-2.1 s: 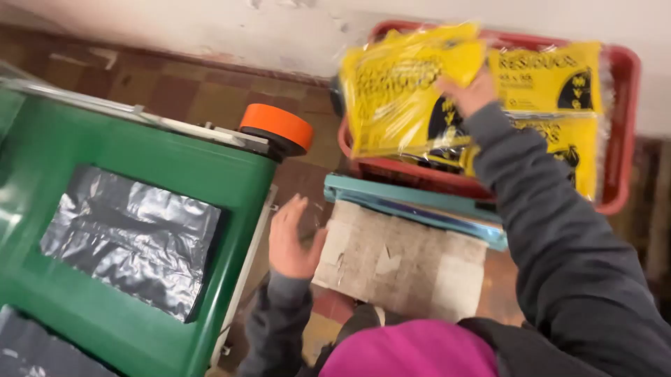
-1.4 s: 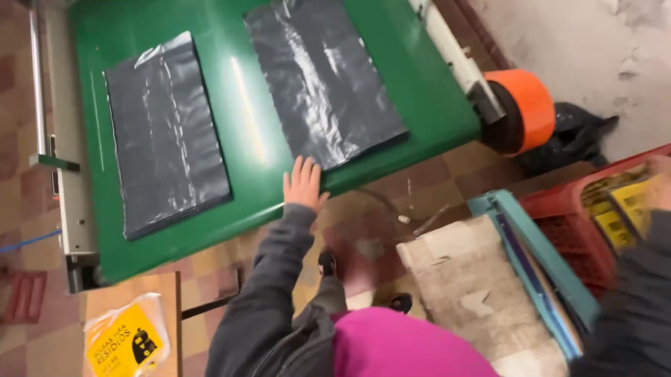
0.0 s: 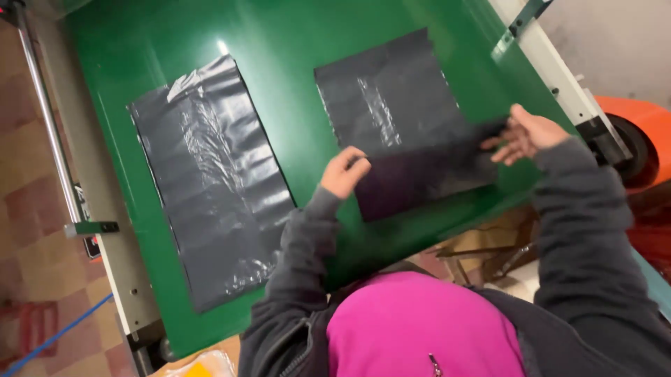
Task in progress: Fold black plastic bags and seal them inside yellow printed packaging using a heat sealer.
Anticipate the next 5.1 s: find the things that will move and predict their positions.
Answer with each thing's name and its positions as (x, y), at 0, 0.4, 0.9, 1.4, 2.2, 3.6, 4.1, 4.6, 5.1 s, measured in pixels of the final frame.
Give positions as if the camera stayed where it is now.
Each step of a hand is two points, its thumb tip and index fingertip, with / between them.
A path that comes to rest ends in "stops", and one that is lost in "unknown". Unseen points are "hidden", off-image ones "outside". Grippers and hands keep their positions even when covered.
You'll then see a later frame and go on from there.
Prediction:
black plastic bag stack: (404, 131) (403, 125) (400, 128) (407, 152) (406, 162) (412, 169) stops
black plastic bag stack: (213, 180) (213, 180) (213, 180) (213, 180) (213, 180) (213, 180) (224, 177) (263, 177) (281, 169)
left hand: (367, 162)/(366, 160) (344, 151)/(343, 149) (340, 146)/(338, 148) (334, 145)/(333, 145) (403, 196)/(375, 154) (308, 245)/(271, 221) (276, 275)/(258, 255) (212, 225)/(212, 217) (210, 209)/(209, 209)
right hand: (516, 106)/(495, 130) (422, 48)/(431, 14) (406, 61)/(408, 47) (469, 165)/(457, 153) (412, 143)/(432, 109) (351, 227)/(346, 217) (296, 228)/(311, 233) (349, 159)/(365, 185) (266, 102)/(262, 78)

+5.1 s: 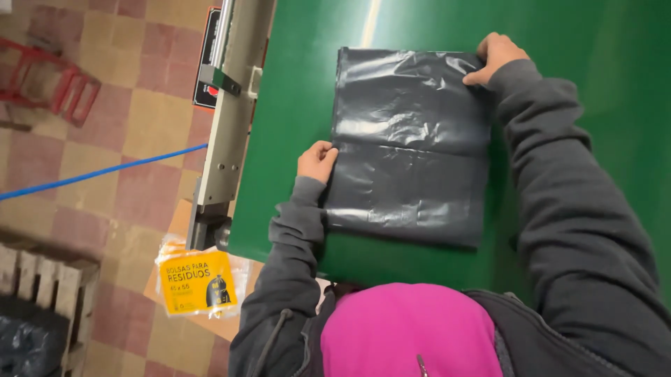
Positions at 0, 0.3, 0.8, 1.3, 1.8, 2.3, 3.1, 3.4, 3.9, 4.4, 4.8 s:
black plastic bag stack: (411, 147) (410, 150) (401, 183) (408, 194) (432, 224) (444, 224) (432, 224) (443, 221) (436, 232) (471, 260) (458, 267)
yellow printed package: (198, 282) (198, 282) (198, 282) (198, 282) (198, 282) (198, 282) (194, 291) (197, 285) (189, 292) (335, 183) (387, 157)
left hand: (335, 149)/(332, 146) (339, 144)/(334, 145) (329, 143)/(328, 140) (343, 234)/(343, 217) (399, 201)/(399, 220) (421, 197)/(412, 187) (239, 279)/(224, 279) (235, 275)/(228, 275) (196, 282)/(197, 282) (372, 215)/(368, 209) (405, 205)/(401, 201)
right hand: (467, 80)/(483, 50) (460, 90)/(465, 70) (457, 240)/(454, 232) (388, 257)/(381, 220) (430, 275)/(426, 261) (483, 237)/(501, 230) (434, 245)/(450, 240) (449, 239)/(457, 237) (447, 247)/(446, 227) (496, 274)/(492, 253) (483, 284)/(481, 261)

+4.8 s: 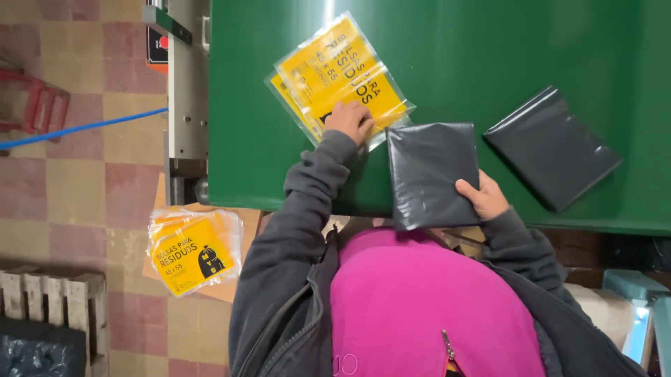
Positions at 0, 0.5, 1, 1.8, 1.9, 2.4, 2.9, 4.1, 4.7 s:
black plastic bag stack: (434, 176) (444, 175) (461, 191) (449, 188) (444, 184) (404, 188) (403, 190) (405, 214) (472, 97)
yellow printed package: (344, 75) (353, 85) (358, 93) (359, 90) (359, 91) (360, 90) (368, 92) (396, 157) (477, 85)
left hand: (372, 123)/(368, 121) (390, 130)/(385, 128) (390, 148)/(386, 135) (389, 132)/(386, 128) (390, 131)/(387, 129) (404, 147)/(400, 122) (401, 154)/(400, 139) (364, 217)/(361, 214) (400, 154)/(395, 145)
right hand: (458, 183)/(454, 165) (462, 187)/(462, 171) (483, 202)/(481, 186) (471, 196)/(468, 177) (467, 194)/(466, 177) (422, 192)/(420, 167) (421, 155)/(426, 142) (446, 208)/(449, 211) (518, 49)/(528, 58)

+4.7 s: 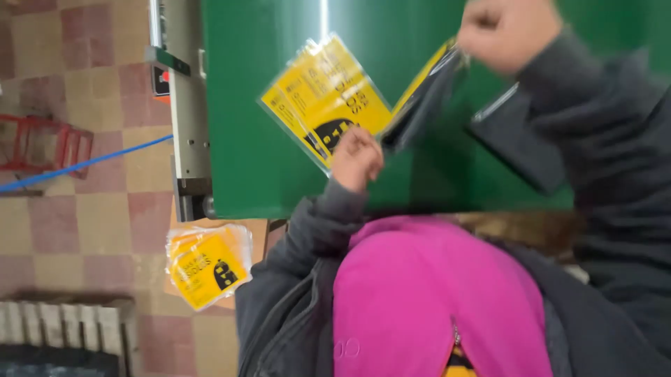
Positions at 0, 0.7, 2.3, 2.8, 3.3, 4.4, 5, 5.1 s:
black plastic bag stack: (519, 141) (540, 171) hidden hidden (449, 159) (467, 170) (480, 210) (425, 196)
yellow printed package: (419, 89) (480, 110) hidden hidden (417, 87) (427, 99) stops
bunch of empty yellow packages: (323, 103) (327, 121) (202, 292) (186, 304) stops
yellow printed package: hidden hidden (213, 285) (212, 293) (128, 326) (329, 145) (315, 144) (311, 142)
left hand: (377, 163)/(371, 155) (303, 98)/(282, 86) (243, 276)/(230, 280) (214, 283)/(213, 286) (114, 336)/(116, 337) (349, 176)/(335, 155) (351, 178)/(344, 171) (354, 184)/(345, 170)
right hand: (457, 56)/(469, 63) (546, 121)/(567, 112) unknown

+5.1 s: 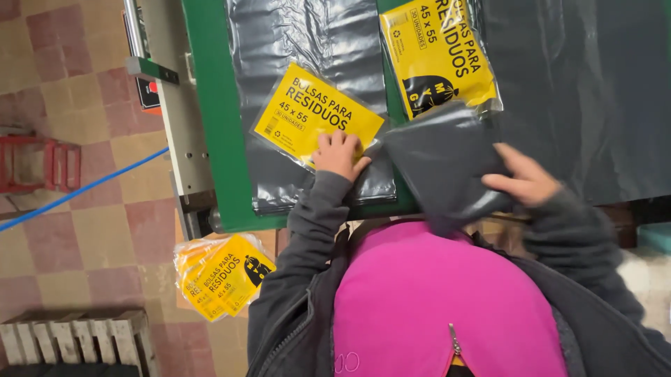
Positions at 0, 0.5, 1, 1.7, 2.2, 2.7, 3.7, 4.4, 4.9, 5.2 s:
black plastic bag stack: (446, 168) (432, 175) (416, 179) (377, 187) (369, 178) (392, 211) hidden hidden hidden hidden
yellow printed package: (318, 118) (320, 117) (318, 113) (321, 107) (323, 100) (372, 163) (454, 65) stops
black plastic bag stack: (312, 79) (312, 79) (312, 79) (312, 79) (312, 79) (312, 79) (312, 79) (306, 118) (315, 96) (310, 100)
left hand: (368, 160)/(357, 146) (362, 154)/(356, 148) (352, 147)/(350, 146) (364, 148)/(357, 128) (319, 169)/(309, 168) (352, 220)/(347, 217) (334, 190)/(310, 158) (244, 229)/(240, 222) (235, 103)/(230, 100) (231, 118)/(228, 117)
right hand: (494, 182)/(493, 150) (450, 176)/(444, 151) (436, 177)/(430, 151) (390, 184)/(385, 155) (380, 121)/(383, 121) (429, 180)/(434, 187) (407, 152)/(401, 153) (396, 184)/(410, 197) (341, 25)/outside (334, 21)/outside

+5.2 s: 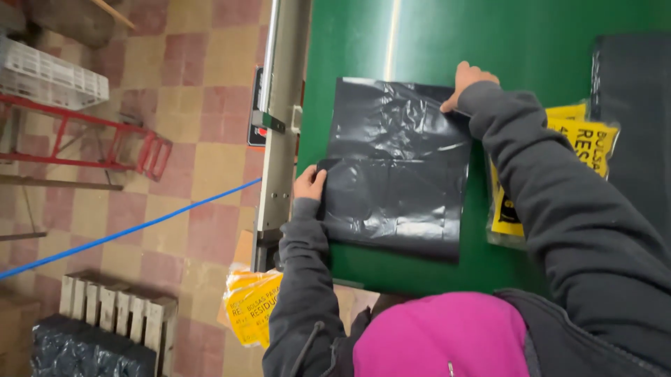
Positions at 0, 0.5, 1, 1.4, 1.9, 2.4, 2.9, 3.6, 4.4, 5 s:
black plastic bag stack: (396, 168) (396, 187) (389, 213) (401, 222) (438, 220) (423, 248) (431, 230) (473, 270) (420, 267) (411, 268)
yellow printed package: (255, 311) (255, 311) (255, 311) (255, 311) (255, 311) (255, 311) (272, 310) (356, 213) (400, 203) (388, 208)
left hand: (324, 171)/(321, 169) (333, 168)/(327, 167) (330, 217)/(321, 194) (362, 271)/(359, 267) (398, 213)/(388, 206) (374, 272)/(365, 264) (308, 296)/(302, 297) (391, 226)/(388, 218) (422, 234)/(415, 209) (401, 240)/(401, 229)
right hand: (443, 110)/(465, 76) (428, 178)/(421, 162) (430, 275)/(424, 252) (374, 272)/(367, 249) (471, 245)/(456, 240) (433, 238)/(436, 219) (433, 239)/(445, 227) (496, 281)/(497, 260) (436, 274)/(445, 254) (428, 243)/(437, 230)

